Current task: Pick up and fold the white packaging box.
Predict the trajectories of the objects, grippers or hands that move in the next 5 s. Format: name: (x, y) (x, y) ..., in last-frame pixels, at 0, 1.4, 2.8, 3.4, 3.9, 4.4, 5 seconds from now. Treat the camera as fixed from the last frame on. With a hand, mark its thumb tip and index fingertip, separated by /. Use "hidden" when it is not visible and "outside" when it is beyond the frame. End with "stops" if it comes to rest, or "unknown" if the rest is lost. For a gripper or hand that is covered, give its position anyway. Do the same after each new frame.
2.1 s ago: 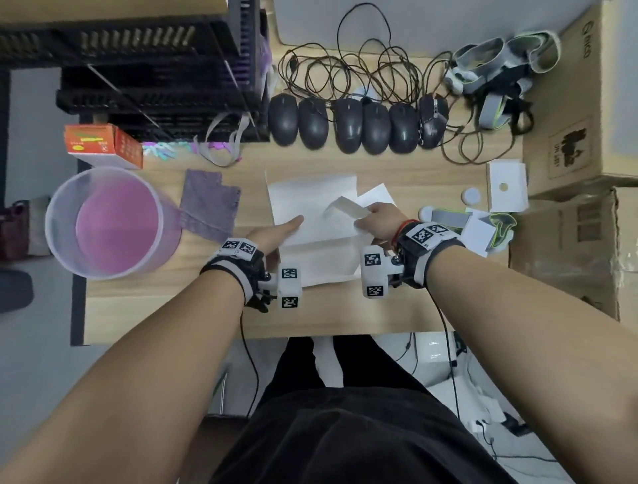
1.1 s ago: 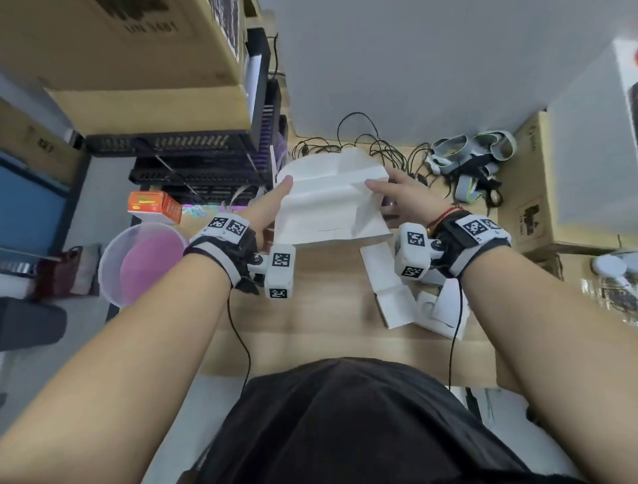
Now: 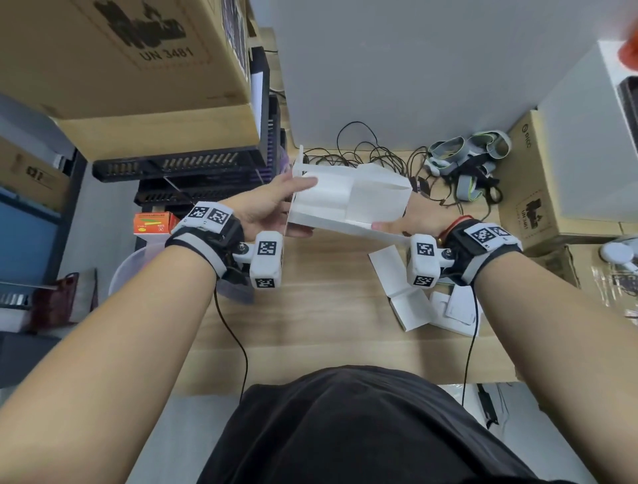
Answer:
white packaging box: (349, 200) (359, 211) (330, 212) (315, 216) (338, 213) (335, 228) (348, 255)
left hand: (319, 181)/(315, 187) (321, 236)/(334, 169) (293, 170)/(279, 196) (302, 179)/(277, 201) (312, 194)/(304, 204) (316, 197)/(313, 208) (333, 248)/(320, 227)
right hand: (376, 229)/(368, 194) (383, 237)/(377, 193) (357, 231)/(350, 229) (334, 219)/(339, 231) (351, 216)/(379, 211) (359, 237)/(363, 194) (360, 225)/(359, 214)

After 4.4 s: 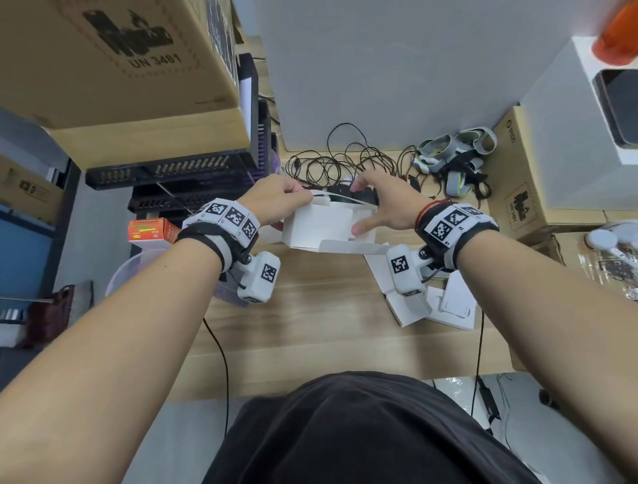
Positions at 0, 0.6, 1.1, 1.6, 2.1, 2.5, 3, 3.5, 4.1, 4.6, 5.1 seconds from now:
white packaging box: (327, 226) (340, 252) (335, 227) (329, 185) (317, 177) (313, 175) (314, 173) (320, 184) (330, 198) (328, 194) (321, 189)
left hand: (306, 195)/(304, 206) (325, 245)/(313, 226) (324, 217)/(322, 216) (331, 172)/(332, 192) (323, 172)/(325, 162) (323, 163)/(315, 162) (315, 155)/(311, 146) (331, 183)/(341, 164) (322, 158)/(332, 148) (335, 155)/(340, 153) (334, 170)/(319, 151)
right hand: (351, 233)/(353, 192) (352, 222)/(350, 212) (351, 191)/(358, 155) (330, 178)/(357, 157) (331, 171)/(338, 148) (324, 172)/(334, 145) (329, 179)/(331, 145) (342, 131)/(347, 142) (340, 160)/(332, 139) (338, 147)/(339, 134) (325, 195)/(345, 153)

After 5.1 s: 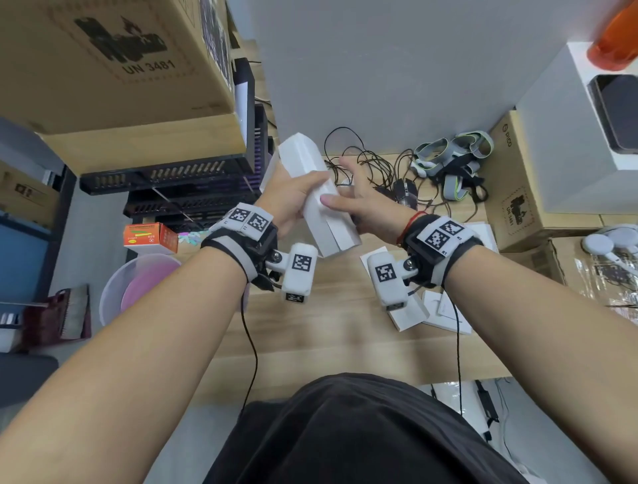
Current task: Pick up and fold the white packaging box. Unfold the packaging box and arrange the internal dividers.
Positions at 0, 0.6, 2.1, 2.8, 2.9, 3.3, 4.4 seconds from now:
white packaging box: (317, 195) (311, 184) (313, 259) (316, 274) (316, 273) (315, 271) (309, 277)
white folded cardboard divider: (403, 310) (403, 310) (403, 310) (403, 310) (403, 310) (372, 291) (275, 338)
left hand: (330, 176)/(314, 157) (340, 192)/(336, 182) (305, 301)/(319, 269) (294, 309)/(283, 262) (295, 310)/(283, 259) (294, 309)/(282, 257) (269, 298)/(287, 279)
right hand: (321, 202)/(341, 159) (330, 218)/(337, 167) (354, 275)/(356, 268) (378, 262)/(383, 270) (377, 263)/(385, 269) (409, 299)/(395, 292) (326, 303)/(323, 303)

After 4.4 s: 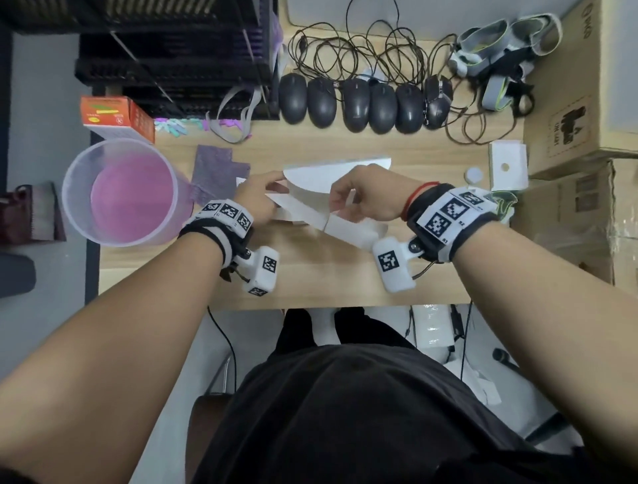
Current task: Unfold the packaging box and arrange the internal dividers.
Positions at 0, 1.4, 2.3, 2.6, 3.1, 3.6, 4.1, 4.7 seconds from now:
white packaging box: (319, 185) (336, 178) (344, 171) (348, 169) (350, 166) (354, 167) (358, 173) (355, 183)
white folded cardboard divider: (334, 223) (337, 195) (349, 190) (349, 189) (353, 187) (359, 187) (366, 190) (350, 197)
left hand: (270, 204)/(292, 185) (306, 204)/(297, 176) (303, 209)/(313, 189) (302, 209)/(316, 191) (320, 210)/(326, 195) (315, 210)/(333, 192) (317, 198)/(327, 185) (315, 200)/(322, 185)
right hand: (342, 213)/(338, 212) (371, 196)/(370, 183) (374, 129)/(380, 160) (362, 160)/(377, 147) (372, 207)/(378, 151) (385, 195)/(403, 159) (377, 192)/(392, 180) (357, 194)/(382, 173)

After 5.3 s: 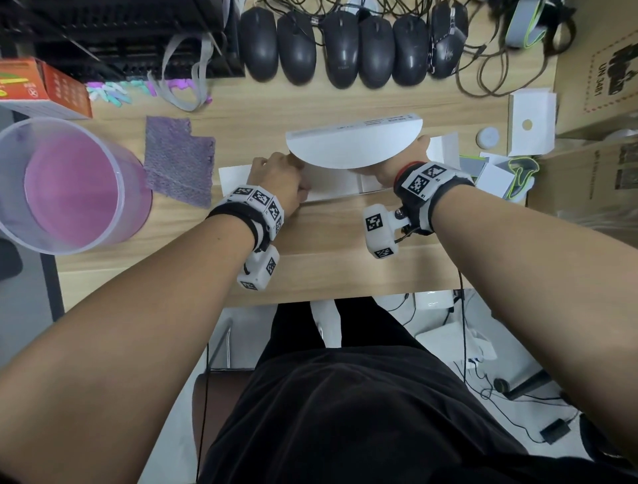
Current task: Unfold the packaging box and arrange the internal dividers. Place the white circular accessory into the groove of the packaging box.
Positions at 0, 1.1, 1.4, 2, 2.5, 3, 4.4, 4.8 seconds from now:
white packaging box: (344, 157) (343, 144) (352, 151) (346, 150) (345, 150) (346, 147) (327, 148) (326, 145)
white folded cardboard divider: (339, 183) (362, 164) (380, 177) (380, 177) (380, 177) (380, 177) hidden hidden
small white paper card: (494, 179) (494, 179) (494, 179) (494, 178) (491, 177) (446, 147) (323, 169) (313, 168)
left hand: (303, 187)/(304, 192) (313, 181)/(311, 133) (324, 147)/(315, 145) (351, 163)/(339, 169) (348, 165)/(345, 157) (328, 149)/(334, 142) (291, 182)/(284, 150) (287, 193)/(293, 172)
right hand: (352, 168)/(388, 156) (378, 171)/(397, 99) (417, 148)/(404, 138) (470, 194)/(516, 172) (467, 192)/(514, 168) (435, 156)/(434, 116) (363, 152)/(358, 162) (339, 153)/(337, 159)

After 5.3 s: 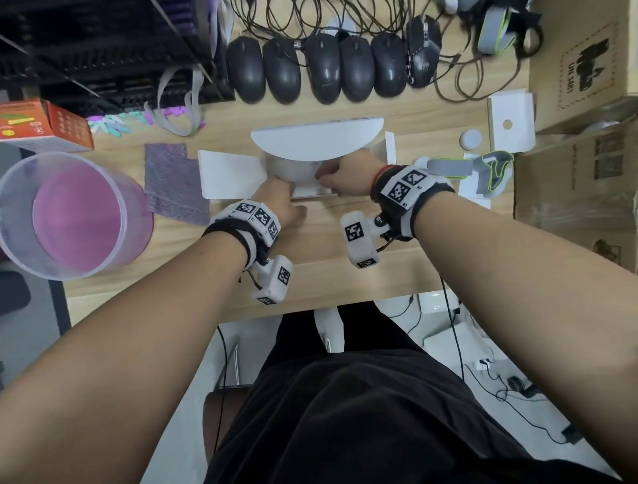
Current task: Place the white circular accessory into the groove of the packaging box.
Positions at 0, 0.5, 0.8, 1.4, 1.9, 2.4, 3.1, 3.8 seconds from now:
white packaging box: (314, 155) (313, 158) (309, 158) (307, 154) (308, 156) (309, 158) (312, 148) (302, 138)
white paper leaflet: (470, 187) (470, 187) (473, 176) (471, 171) (513, 181) (457, 182) (415, 122) (293, 166)
gray strap with green edging: (477, 169) (463, 170) (471, 166) (473, 166) (479, 167) (463, 179) (473, 188) (473, 188)
left hand: (303, 208)/(287, 203) (360, 193)/(353, 184) (363, 192)/(355, 198) (364, 182)/(359, 181) (353, 186)/(357, 187) (354, 193)/(353, 192) (325, 170)/(333, 163) (255, 182)/(264, 145)
right hand: (327, 179)/(321, 183) (476, 163)/(472, 172) (487, 178)/(490, 169) (471, 185)/(483, 165) (472, 190)/(476, 168) (447, 198)/(493, 169) (414, 126)/(406, 115) (320, 161)/(314, 152)

